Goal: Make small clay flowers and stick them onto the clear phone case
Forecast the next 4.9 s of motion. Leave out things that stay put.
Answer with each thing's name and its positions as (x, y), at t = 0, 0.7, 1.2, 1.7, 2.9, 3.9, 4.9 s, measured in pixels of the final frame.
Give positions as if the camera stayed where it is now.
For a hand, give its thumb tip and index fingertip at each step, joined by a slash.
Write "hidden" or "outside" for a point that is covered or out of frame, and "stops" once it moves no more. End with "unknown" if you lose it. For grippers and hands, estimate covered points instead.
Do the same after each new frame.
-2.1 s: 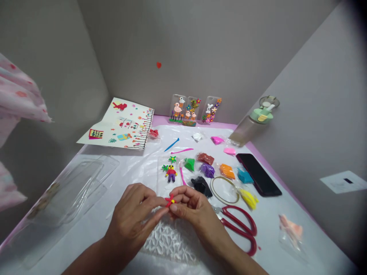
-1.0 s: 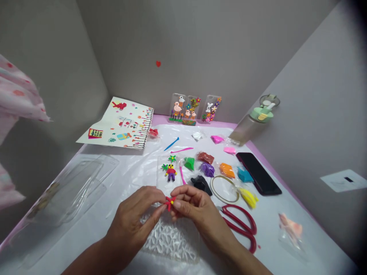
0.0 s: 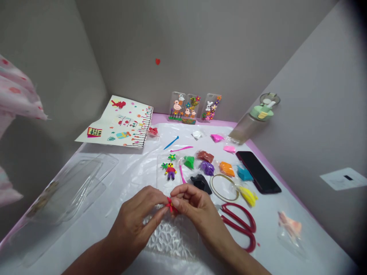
left hand: (163, 207)/(171, 208) (160, 204)/(167, 204) (163, 203)/(165, 202) (171, 202)/(169, 198) (171, 206)/(172, 208) (171, 207)/(170, 205) (171, 206)/(169, 204)
right hand: (170, 203)/(171, 197) (169, 207)/(177, 201) (170, 206)/(175, 200) (171, 201)/(170, 203) (172, 203)/(173, 204) (173, 201)/(170, 207) (172, 201)/(171, 211)

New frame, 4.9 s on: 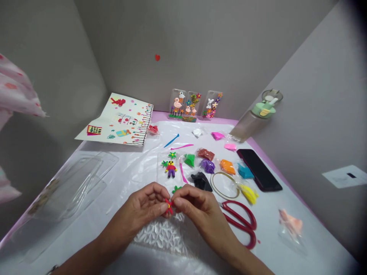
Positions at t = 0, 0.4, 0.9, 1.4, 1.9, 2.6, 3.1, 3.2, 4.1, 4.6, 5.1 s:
left hand: (171, 204)/(169, 201) (168, 198)/(166, 201) (169, 199)/(167, 201) (169, 197)/(167, 200) (168, 198)/(167, 201) (168, 195)/(169, 202) (169, 199)/(167, 206) stops
right hand: (172, 199)/(172, 208) (169, 209)/(176, 208) (171, 201)/(172, 203) (173, 196)/(175, 203) (169, 203)/(171, 204) (168, 205)/(169, 207) (170, 202)/(171, 205) (170, 202)/(172, 200) (171, 205)/(171, 205) (169, 207)/(173, 194) (170, 206)/(169, 197)

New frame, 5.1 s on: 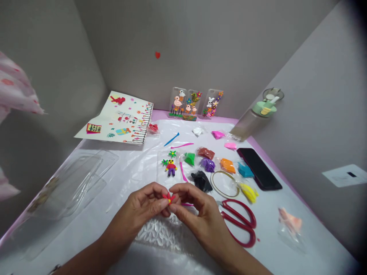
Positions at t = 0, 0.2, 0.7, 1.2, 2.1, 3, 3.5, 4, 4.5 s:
red clay flower with yellow center: (169, 199) (170, 202) (168, 202) (170, 206) (171, 203) (171, 200) (164, 158) (167, 151) (164, 153)
left hand: (170, 198)/(170, 199) (171, 199)/(170, 203) (171, 199)/(170, 204) (173, 202)/(174, 206) (170, 198)/(170, 202) (169, 196)/(169, 198) (160, 156)/(159, 157) (165, 150)/(165, 152) (161, 152)/(164, 152)
right hand: (170, 204)/(169, 196) (174, 200)/(167, 193) (175, 202)/(163, 195) (174, 199)/(165, 198) (175, 199)/(172, 203) (172, 201)/(171, 202) (184, 186)/(179, 194) (188, 188)/(186, 202) (188, 185)/(184, 197)

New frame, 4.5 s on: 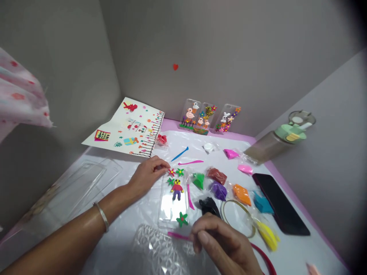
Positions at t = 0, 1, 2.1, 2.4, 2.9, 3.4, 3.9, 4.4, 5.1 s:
pink plastic sculpting tool: (189, 196) (189, 196) (195, 184) (204, 167) (192, 173) (188, 171) (186, 172) (184, 173) (187, 169)
right hand: (198, 229)/(192, 243) (211, 218)/(210, 226) (197, 198)/(192, 194) (194, 173)/(192, 177) (181, 173)/(181, 178) (182, 173)/(179, 174) (182, 173)/(178, 175) (181, 175)/(178, 177) (184, 166)/(181, 173)

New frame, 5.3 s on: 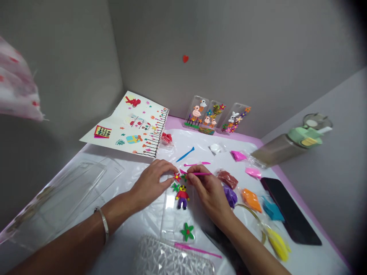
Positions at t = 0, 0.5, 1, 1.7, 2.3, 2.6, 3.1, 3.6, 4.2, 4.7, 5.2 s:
pink plastic sculpting tool: (195, 173) (190, 178) (187, 180) (193, 174) (188, 178) (187, 180) (194, 172) (192, 175) (190, 176) (197, 182) (195, 183)
right hand: (190, 174)/(187, 177) (185, 179)/(181, 179) (182, 180)/(178, 182) (188, 174)/(185, 176) (183, 177)/(180, 180) (184, 179)/(180, 181) (188, 173)/(184, 174) (184, 176)/(180, 180) (183, 178)/(178, 181) (191, 182)/(189, 185) (189, 183)/(187, 187)

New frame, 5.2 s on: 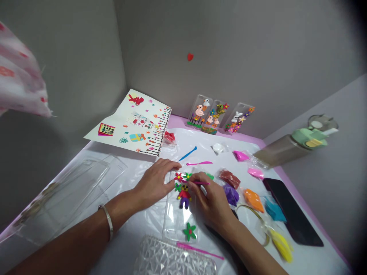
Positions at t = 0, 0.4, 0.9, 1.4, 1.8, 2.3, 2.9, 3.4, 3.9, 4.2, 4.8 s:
pink plastic sculpting tool: (197, 182) (195, 183) (217, 173) (226, 218) (203, 232) stops
bag of brown clay: (230, 178) (230, 178) (230, 178) (230, 178) (230, 178) (230, 178) (230, 178) (230, 178) (229, 177) (236, 179) (220, 241)
left hand: (171, 180)/(182, 169) (171, 180)/(182, 169) (172, 179)/(182, 169) (174, 173)/(180, 167) (175, 169)/(178, 166) (182, 198)/(167, 219) (159, 204)/(129, 215) (148, 194)/(121, 212) (153, 197)/(127, 215) (178, 215)/(162, 224) (213, 250)/(206, 257)
right hand: (192, 182)/(190, 186) (190, 183)/(189, 188) (209, 170)/(207, 172) (219, 213)/(206, 210) (247, 249)/(234, 245) outside outside/(363, 233) outside/(328, 218) (234, 181)/(238, 170) (237, 191)/(236, 176) (234, 256)/(234, 257)

